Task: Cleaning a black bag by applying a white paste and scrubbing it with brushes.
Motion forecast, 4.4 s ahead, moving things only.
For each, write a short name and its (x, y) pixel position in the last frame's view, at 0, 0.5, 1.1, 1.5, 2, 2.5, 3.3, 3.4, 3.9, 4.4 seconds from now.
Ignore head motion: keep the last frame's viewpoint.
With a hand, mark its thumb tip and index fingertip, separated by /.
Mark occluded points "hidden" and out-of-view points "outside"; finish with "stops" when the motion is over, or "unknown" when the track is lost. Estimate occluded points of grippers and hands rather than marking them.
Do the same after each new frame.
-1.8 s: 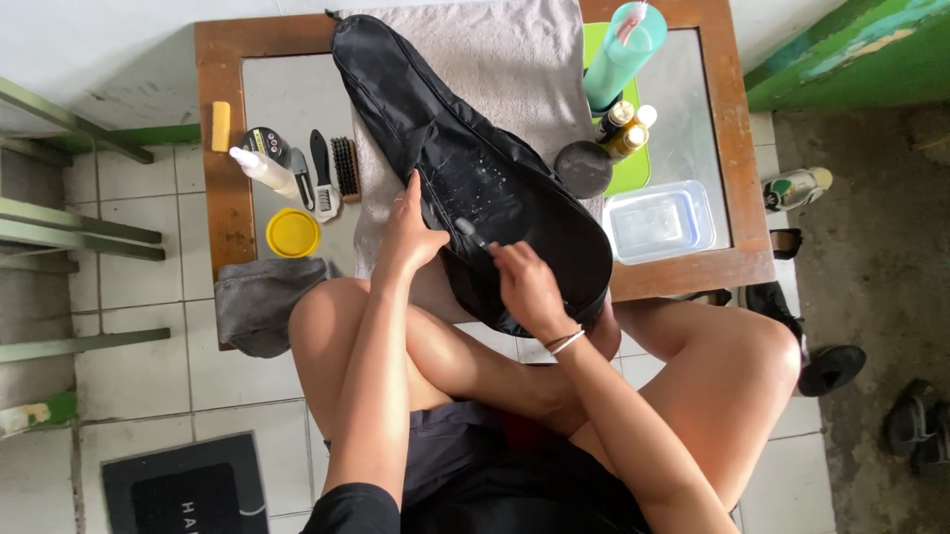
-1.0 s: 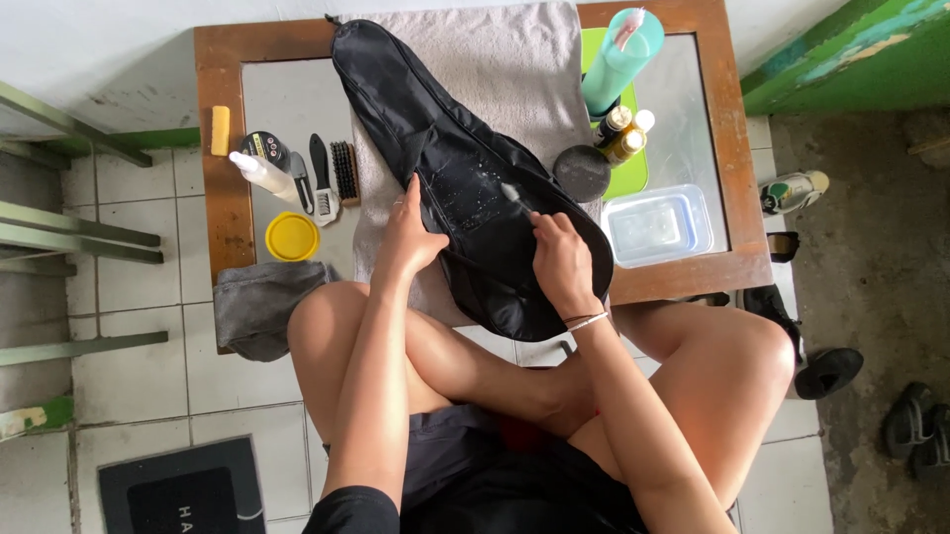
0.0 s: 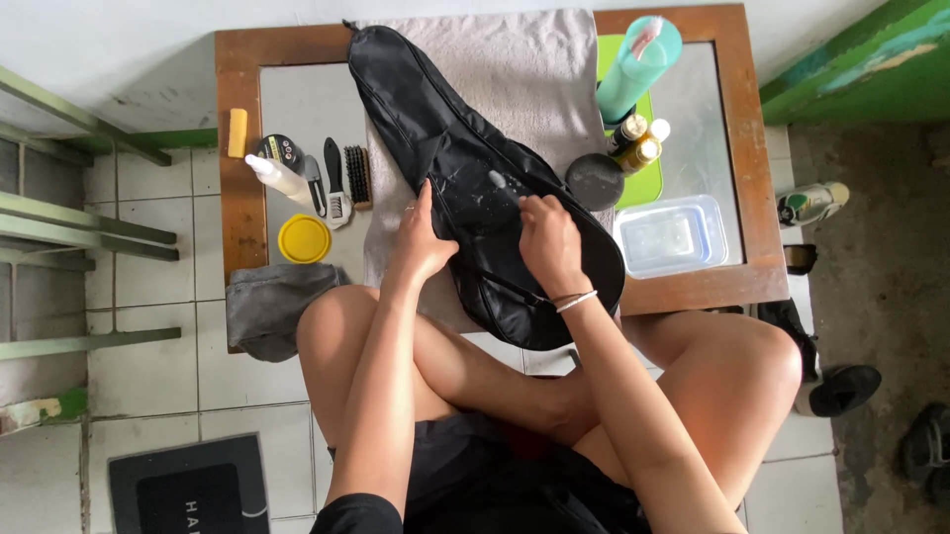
small toothbrush: (511, 191) (503, 188) (459, 202) (460, 215) (487, 253) (513, 236) (507, 246) (521, 236) (676, 57) hidden
right hand: (528, 216)/(520, 211) (520, 212)/(511, 206) (474, 219)/(470, 213) (474, 228)/(468, 236) (505, 271)/(497, 265) (533, 262)/(528, 255) (521, 267)/(517, 260) (534, 257)/(532, 249) (705, 111)/(706, 95) (676, 91)/(672, 60)

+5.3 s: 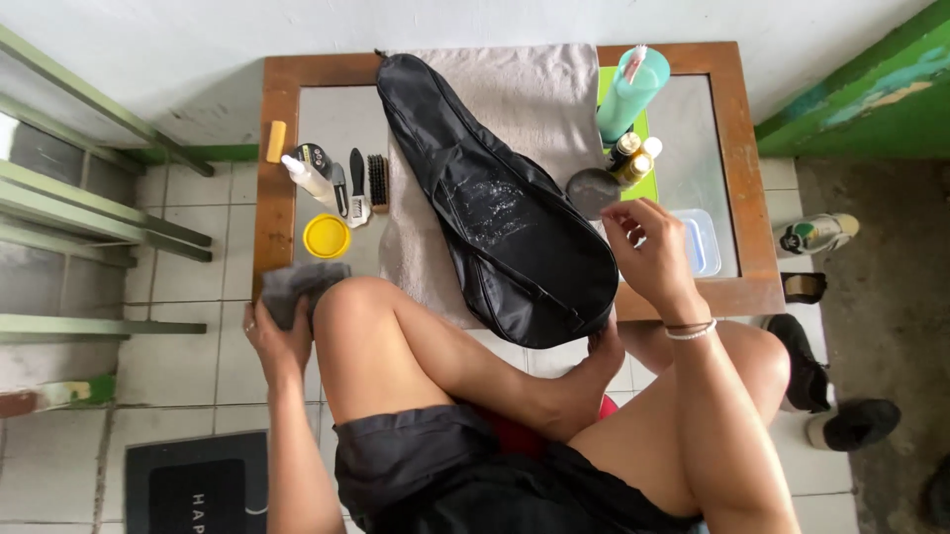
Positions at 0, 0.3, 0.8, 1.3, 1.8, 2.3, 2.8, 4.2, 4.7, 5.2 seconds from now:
black zippered bag: (496, 205) (496, 205) (496, 205) (496, 205) (502, 172) (516, 177) (507, 182) (512, 174) (507, 169) (491, 167)
gray cloth: (297, 289) (264, 303) (506, 310) (556, 348) (546, 250) (555, 276) (569, 274) (576, 255) (561, 240) (557, 222)
left hand: (308, 298)/(266, 290) (278, 300)/(226, 305) (500, 312)/(506, 289) (569, 362)/(567, 339) (475, 234)/(465, 183) (472, 229)/(467, 186) (473, 218)/(472, 184) (495, 242)/(472, 187) (497, 246)/(471, 188) (496, 240)/(464, 184)
right hand: (607, 218)/(603, 215) (610, 239)/(607, 231) (512, 325)/(514, 251) (524, 295)/(529, 292) (509, 177)/(497, 153) (512, 222)/(486, 206) (541, 199)/(513, 170) (511, 230)/(493, 201) (503, 199)/(486, 175) (512, 196)/(493, 172)

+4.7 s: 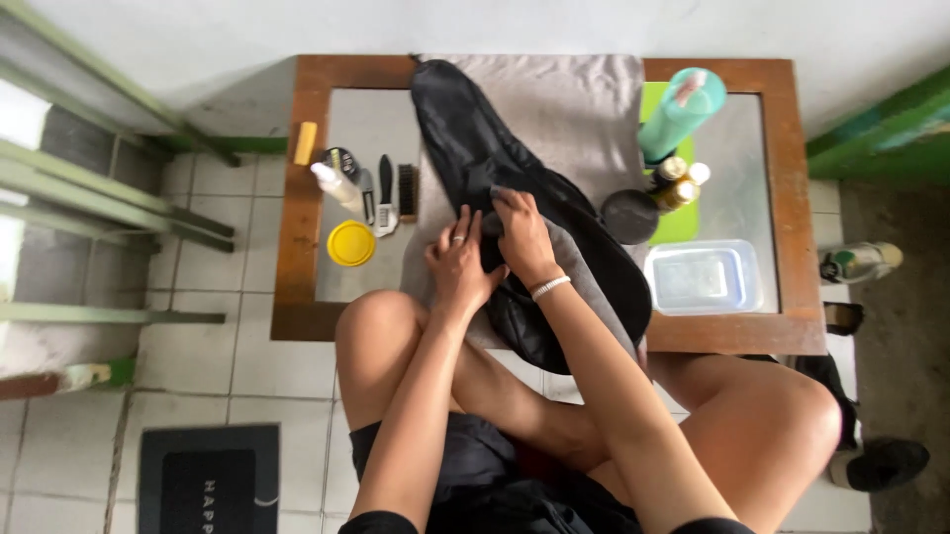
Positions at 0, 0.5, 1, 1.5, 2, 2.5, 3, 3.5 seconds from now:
black zippered bag: (517, 200) (500, 199) (503, 203) (515, 210) (517, 222) (617, 344) stops
gray cloth: (570, 270) (566, 251) (565, 259) (564, 281) (571, 306) (539, 379) (319, 418) (322, 338)
left hand: (505, 273)/(479, 215) (504, 268)/(472, 211) (507, 268)/(474, 212) (510, 273)/(475, 213) (514, 271)/(478, 215) (545, 380)/(500, 320) (293, 344)/(266, 335) (321, 337)/(282, 324)
right hand: (511, 228)/(495, 204) (521, 225)/(502, 200) (539, 229)/(525, 204) (557, 238)/(547, 214) (540, 257)/(531, 227) (607, 334)/(611, 302) (631, 338)/(626, 320) (646, 310)/(665, 305)

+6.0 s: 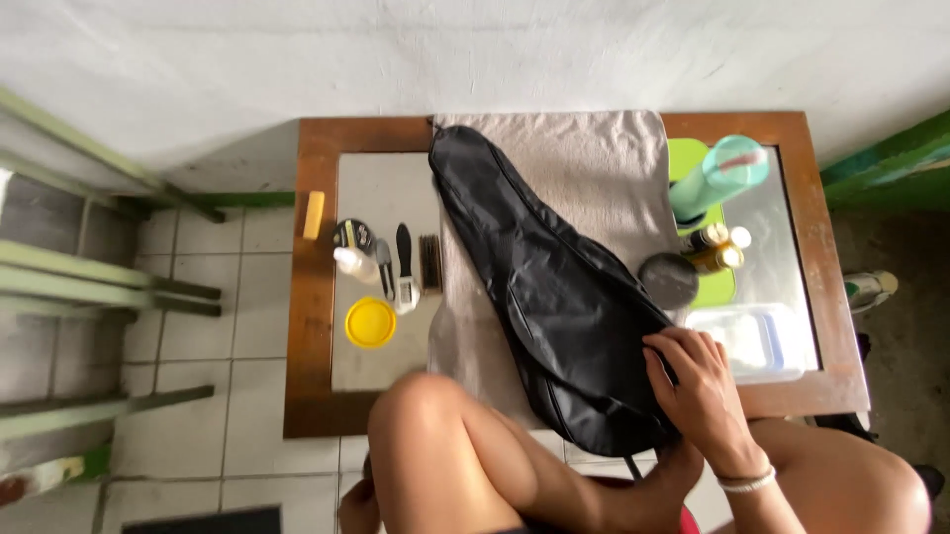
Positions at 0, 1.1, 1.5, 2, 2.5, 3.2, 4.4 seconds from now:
black zippered bag: (561, 297) (483, 215) (491, 221) (567, 207) (563, 323) (533, 208) (472, 144)
gray cloth: hidden (289, 310) (311, 282) stops
left hand: (376, 492)/(372, 491) (297, 346)/(277, 333) (300, 351)/(295, 338) (346, 371)/(324, 366) (492, 380)/(462, 318) (466, 184)/(481, 182) (447, 128)/(437, 129)
right hand: (648, 359)/(646, 341) (562, 286)/(593, 288) (569, 270)/(586, 262) (725, 191)/(789, 155) (522, 264)/(496, 189) (606, 137)/(625, 109) (505, 185)/(513, 176)

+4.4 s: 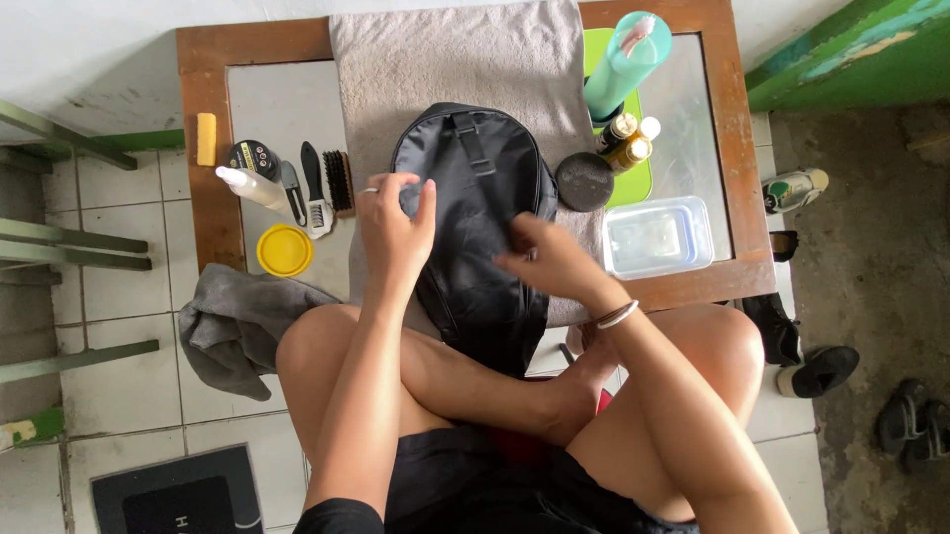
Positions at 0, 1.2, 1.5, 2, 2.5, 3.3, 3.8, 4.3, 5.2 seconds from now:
pink long-handled brush: (635, 37) (635, 37) (635, 37) (655, 42) (687, 53) (673, 80) stops
left hand: (435, 188)/(420, 186) (422, 217)/(416, 195) (423, 216)/(417, 196) (425, 218)/(421, 199) (424, 218)/(420, 202) (422, 217)/(418, 205) stops
right hand: (505, 265)/(514, 248) (665, 35)/(668, 11) (690, 17)/(668, 10) (646, 47)/(653, 44) (720, 34)/(723, 25) (723, 90)/(729, 90) (719, 86)/(713, 75) (724, 91)/(716, 81) (731, 97)/(720, 81)

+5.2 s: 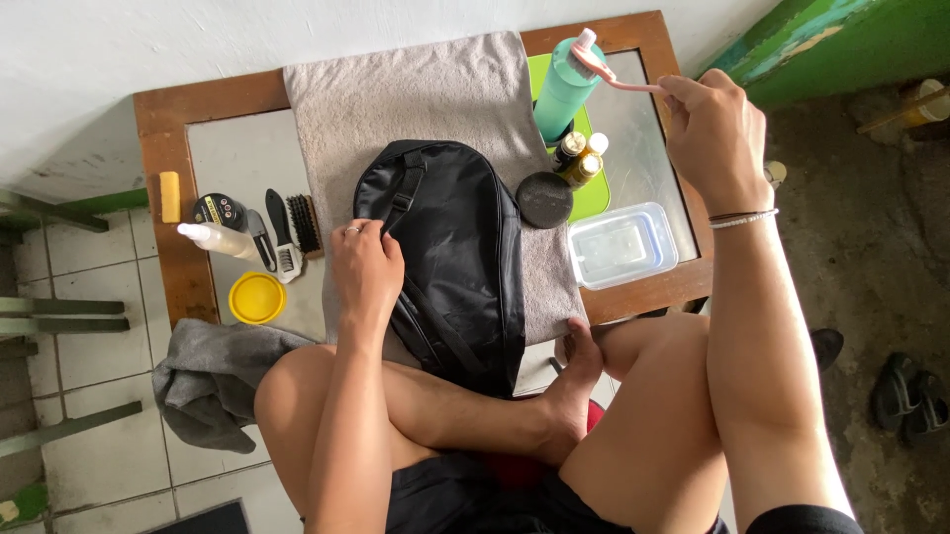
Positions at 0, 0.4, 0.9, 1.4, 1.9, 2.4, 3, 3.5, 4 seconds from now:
pink long-handled brush: (619, 83) (619, 82) (618, 81) (619, 80) (615, 82) (594, 98) (481, 213) (477, 217) (490, 212)
right hand: (676, 97)/(665, 82) (678, 97)/(667, 80) (673, 90)/(664, 78) (668, 90)/(663, 78) (669, 94)/(660, 81) (645, 119)/(643, 116) (511, 236)/(492, 220) (507, 237)/(494, 225) (518, 232)/(507, 226)

